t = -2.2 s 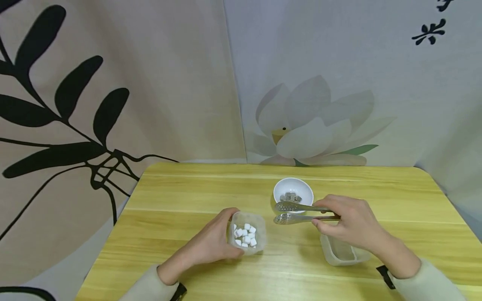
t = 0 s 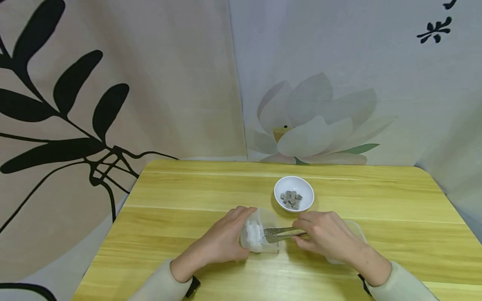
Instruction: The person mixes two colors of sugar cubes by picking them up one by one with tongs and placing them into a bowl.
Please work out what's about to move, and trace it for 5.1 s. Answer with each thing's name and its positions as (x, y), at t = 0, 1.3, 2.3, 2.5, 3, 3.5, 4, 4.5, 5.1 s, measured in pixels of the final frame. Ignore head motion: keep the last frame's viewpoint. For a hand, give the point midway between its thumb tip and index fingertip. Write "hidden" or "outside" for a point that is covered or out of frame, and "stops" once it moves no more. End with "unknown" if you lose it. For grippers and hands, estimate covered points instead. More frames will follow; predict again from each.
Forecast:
metal tongs: (287, 233) (302, 223) (322, 193) (322, 196) (306, 214) (282, 231) (277, 232) stops
white sugar cube: hidden (274, 224) (297, 199) stops
right hand: (290, 233) (309, 225) (328, 198) (328, 201) (310, 215) (289, 229) (283, 229) stops

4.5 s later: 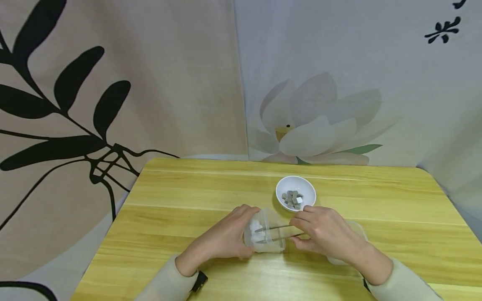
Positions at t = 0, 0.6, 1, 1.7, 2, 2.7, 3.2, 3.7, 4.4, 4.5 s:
metal tongs: (279, 232) (276, 231) (279, 232) (282, 233) (282, 234) (297, 224) (322, 191) (322, 195) (295, 226) (290, 230)
white sugar cube: hidden hidden hidden hidden hidden (268, 224) (295, 186) (290, 188) stops
right hand: (288, 230) (285, 229) (287, 231) (290, 232) (289, 233) (305, 224) (328, 195) (328, 200) (301, 227) (297, 230)

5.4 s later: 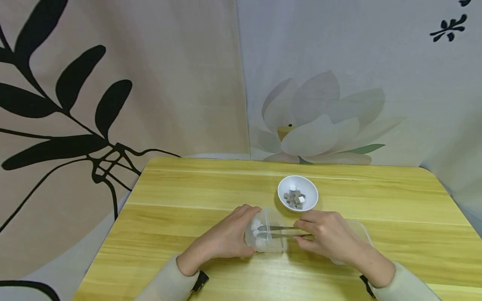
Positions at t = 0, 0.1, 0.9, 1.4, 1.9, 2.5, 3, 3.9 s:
metal tongs: (284, 232) (287, 230) (314, 208) (324, 194) (322, 198) (305, 219) (287, 228) (279, 233)
white sugar cube: hidden hidden (284, 203) (295, 193) (289, 192) stops
right hand: (291, 232) (293, 231) (321, 212) (329, 201) (327, 204) (312, 221) (292, 229) (287, 234)

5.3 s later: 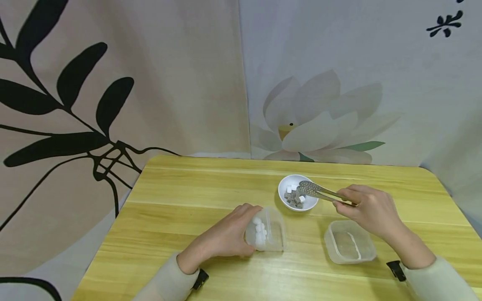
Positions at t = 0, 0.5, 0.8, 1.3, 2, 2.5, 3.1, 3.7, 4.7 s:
metal tongs: (325, 193) (311, 212) (303, 218) (284, 222) (281, 221) (295, 219) (320, 194) (316, 202) (287, 225)
white sugar cube: hidden hidden hidden hidden hidden (265, 215) (293, 187) (286, 202) (286, 202)
right hand: (331, 199) (318, 214) (310, 220) (290, 224) (287, 223) (300, 220) (326, 199) (325, 206) (293, 228)

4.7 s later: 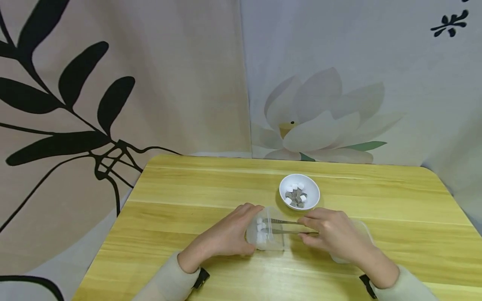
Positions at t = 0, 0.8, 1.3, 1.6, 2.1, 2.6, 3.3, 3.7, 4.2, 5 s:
metal tongs: (288, 227) (285, 226) (309, 217) (322, 198) (326, 196) (316, 211) (287, 228) (280, 229) (280, 229) (318, 208)
white sugar cube: hidden hidden (279, 212) (295, 189) (293, 196) stops
right hand: (294, 229) (292, 229) (315, 220) (330, 205) (332, 202) (324, 217) (292, 231) (287, 232) (288, 232) (326, 215)

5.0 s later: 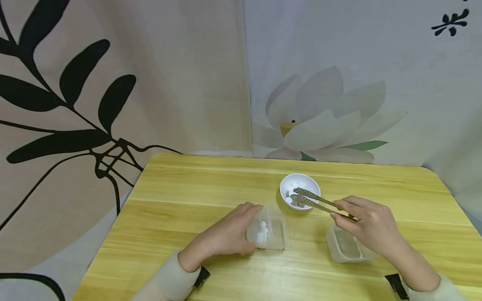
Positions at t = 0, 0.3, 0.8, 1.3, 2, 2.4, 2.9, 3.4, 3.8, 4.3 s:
metal tongs: (320, 203) (326, 198) (325, 200) (312, 210) (286, 228) (284, 227) (294, 221) (312, 204) (328, 191) (332, 192)
white sugar cube: hidden hidden hidden hidden hidden hidden (265, 221) (285, 203) (302, 187) (305, 187)
right hand: (328, 210) (333, 205) (333, 205) (320, 214) (293, 228) (291, 227) (300, 221) (322, 209) (336, 197) (339, 197)

